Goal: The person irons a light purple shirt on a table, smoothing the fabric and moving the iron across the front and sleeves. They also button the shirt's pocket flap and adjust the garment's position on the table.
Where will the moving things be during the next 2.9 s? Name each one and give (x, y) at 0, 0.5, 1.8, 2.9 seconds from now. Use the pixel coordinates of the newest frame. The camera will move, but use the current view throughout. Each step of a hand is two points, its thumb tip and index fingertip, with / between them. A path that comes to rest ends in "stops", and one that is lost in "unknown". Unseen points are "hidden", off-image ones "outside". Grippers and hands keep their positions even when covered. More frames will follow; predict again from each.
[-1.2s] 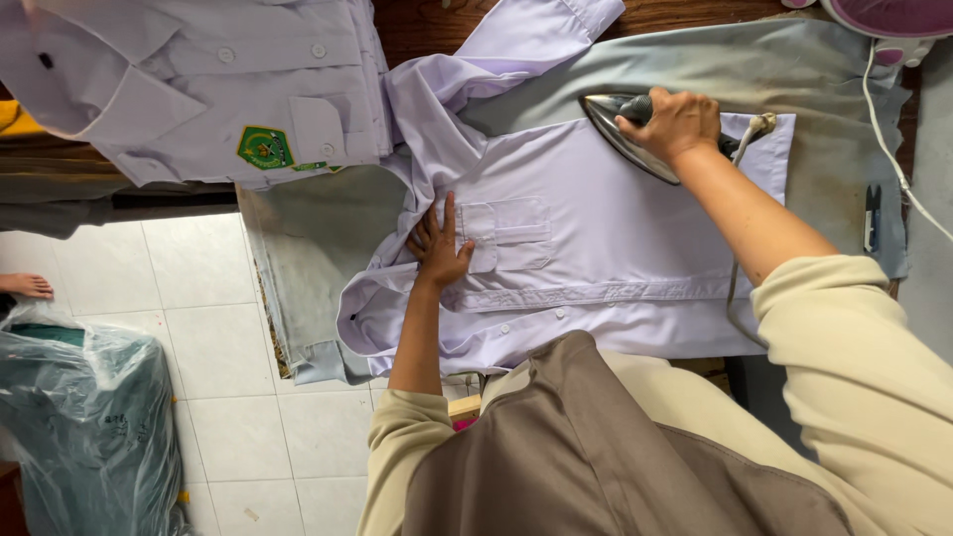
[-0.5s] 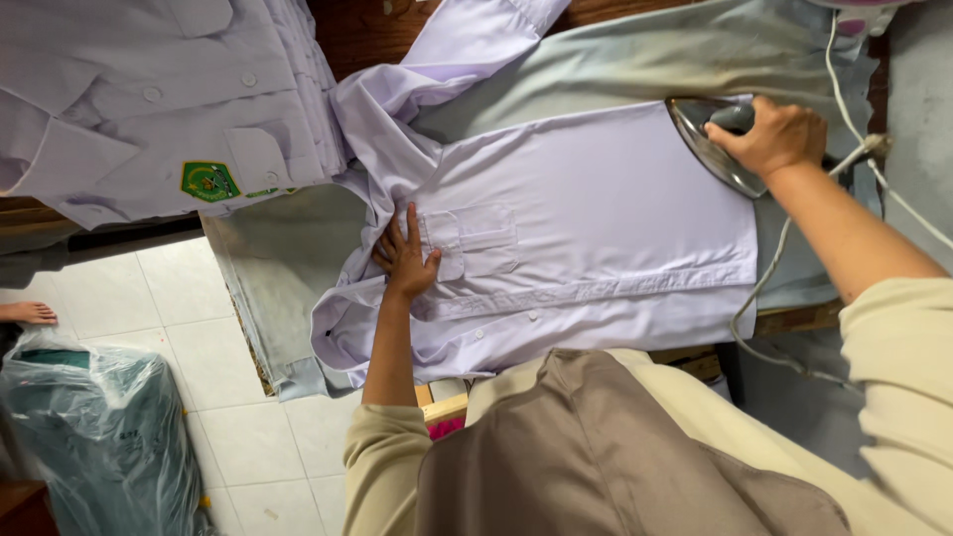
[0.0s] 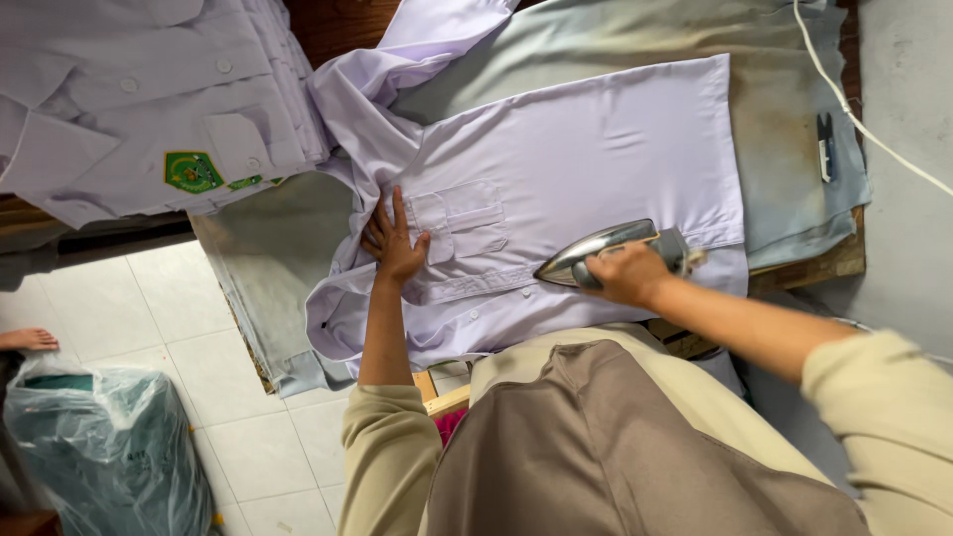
clothes iron: (608, 256) (676, 243) (721, 38) (796, 82)
left hand: (430, 236)/(397, 192) (430, 235)/(398, 191) (581, 273)/(594, 260) (610, 294)/(610, 291)
right hand: (583, 288)/(598, 269) (649, 249)/(686, 237) (700, 17)/(753, 6) (694, 214)/(737, 207)

